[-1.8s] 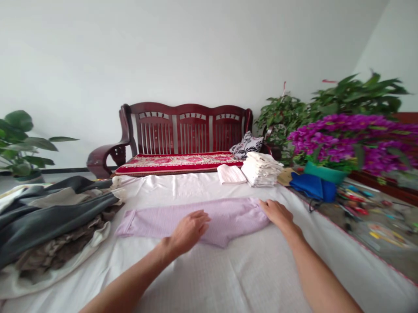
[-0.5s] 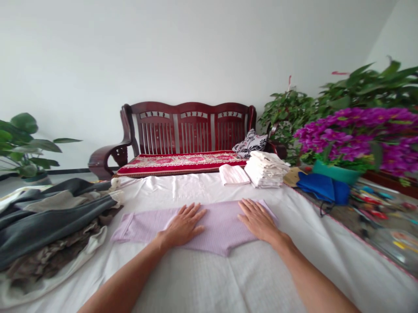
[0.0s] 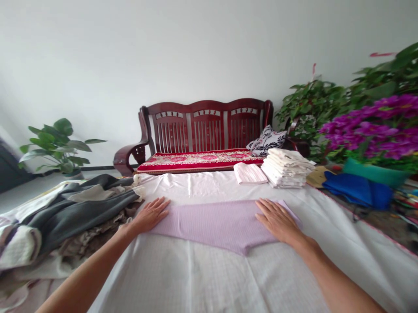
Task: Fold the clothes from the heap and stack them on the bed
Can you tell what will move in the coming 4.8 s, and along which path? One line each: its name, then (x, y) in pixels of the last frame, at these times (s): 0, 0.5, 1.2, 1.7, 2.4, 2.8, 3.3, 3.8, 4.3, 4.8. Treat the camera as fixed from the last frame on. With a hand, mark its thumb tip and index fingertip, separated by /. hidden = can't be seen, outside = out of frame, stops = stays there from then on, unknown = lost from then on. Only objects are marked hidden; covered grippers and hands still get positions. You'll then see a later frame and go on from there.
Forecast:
lilac pants: (219, 223) (216, 223) (216, 198) (218, 212) (218, 213) (214, 212) stops
right hand: (259, 215)/(255, 204) (278, 207)/(267, 202) (294, 196)/(284, 193) (298, 220)/(280, 213) (295, 227)/(280, 226) (269, 197)/(264, 187) (265, 211)/(263, 199) (267, 210)/(264, 199) (270, 202)/(264, 193) (280, 202)/(282, 201)

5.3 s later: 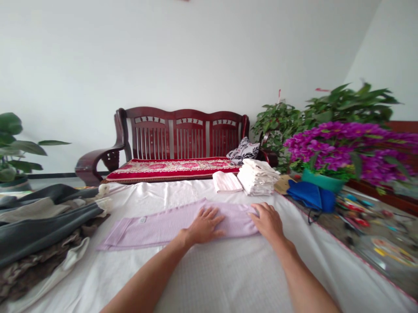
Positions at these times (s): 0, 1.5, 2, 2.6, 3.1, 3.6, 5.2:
left hand: (226, 236)/(225, 218) (198, 183)/(200, 183) (211, 207)/(216, 202) (225, 260)/(232, 234) (226, 271)/(235, 245) (230, 279)/(237, 260) (201, 242)/(211, 233)
right hand: (252, 213)/(250, 208) (226, 229)/(216, 223) (236, 237)/(230, 243) (256, 216)/(263, 226) (255, 214)/(253, 213) (238, 227)/(232, 219) (256, 210)/(252, 201)

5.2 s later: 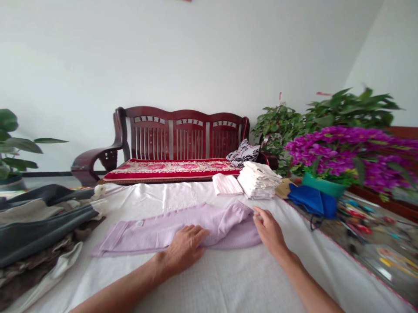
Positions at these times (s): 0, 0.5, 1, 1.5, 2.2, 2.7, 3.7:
left hand: (200, 248)/(211, 238) (198, 248)/(213, 249) (197, 248)/(208, 249) (158, 252)/(170, 242) (114, 250)/(118, 259) (112, 229)/(114, 224) (111, 230)/(109, 218)
right hand: (257, 214)/(252, 205) (255, 219)/(247, 212) (261, 226)/(254, 218) (258, 222)/(254, 219) (236, 234)/(231, 220) (202, 240)/(196, 224) (162, 271)/(157, 250)

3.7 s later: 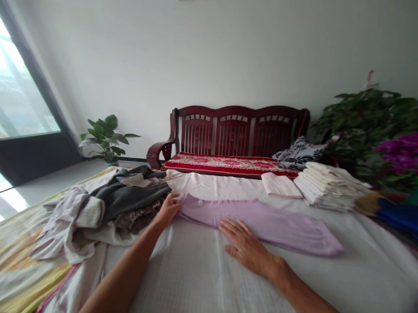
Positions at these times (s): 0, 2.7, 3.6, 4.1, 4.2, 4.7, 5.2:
lilac pants: (245, 219) (285, 228) (283, 228) (264, 216) (248, 212) (233, 216) (230, 217)
left hand: (184, 204)/(180, 195) (249, 239)/(265, 232) (249, 210)/(245, 210) (233, 199)/(231, 200) (220, 197)/(217, 196) (196, 213)/(196, 213) (197, 230)/(203, 226)

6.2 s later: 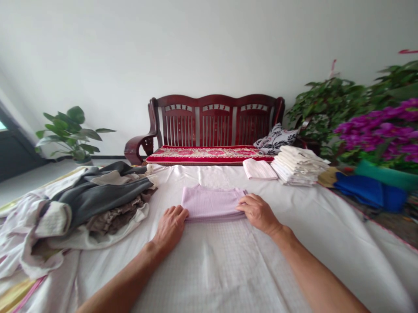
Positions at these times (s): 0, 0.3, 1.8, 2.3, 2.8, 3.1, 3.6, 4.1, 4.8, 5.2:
lilac pants: (213, 203) (214, 203) (211, 204) (213, 201) (222, 203) (226, 203) (229, 201) (230, 197) (232, 199) (232, 201)
left hand: (180, 219)/(188, 219) (180, 221)/(188, 221) (184, 198)/(177, 191) (198, 193)/(197, 194) (220, 189)/(216, 182) (227, 188)/(223, 180) (234, 187)/(233, 185) (220, 214)/(227, 196) (221, 214)/(230, 207) (235, 197)/(232, 187)
right hand: (245, 206)/(235, 211) (252, 210)/(239, 210) (212, 208)/(211, 193) (209, 205)/(210, 193) (225, 203)/(219, 196) (231, 204)/(223, 200) (237, 196)/(234, 188) (240, 193)/(238, 182) (247, 198)/(241, 191) (237, 202)/(234, 190)

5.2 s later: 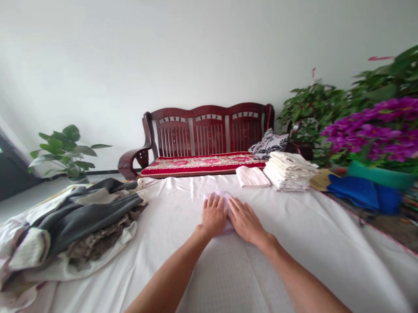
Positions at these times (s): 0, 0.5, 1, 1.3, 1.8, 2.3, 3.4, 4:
lilac pants: (223, 213) (222, 211) (222, 210) (221, 209) (197, 206) (198, 205) (195, 206) (202, 199)
left hand: (226, 208)/(223, 197) (216, 208)/(208, 195) (219, 207)/(217, 208) (217, 209)/(212, 204) (185, 205)/(182, 197) (208, 212)/(207, 198) (186, 202)/(184, 205) (191, 197)/(189, 193)
right hand: (229, 213)/(225, 200) (232, 214)/(230, 199) (233, 212)/(236, 200) (233, 211)/(238, 199) (235, 216)/(230, 207) (235, 217)/(229, 209) (210, 208)/(212, 209) (214, 196)/(218, 194)

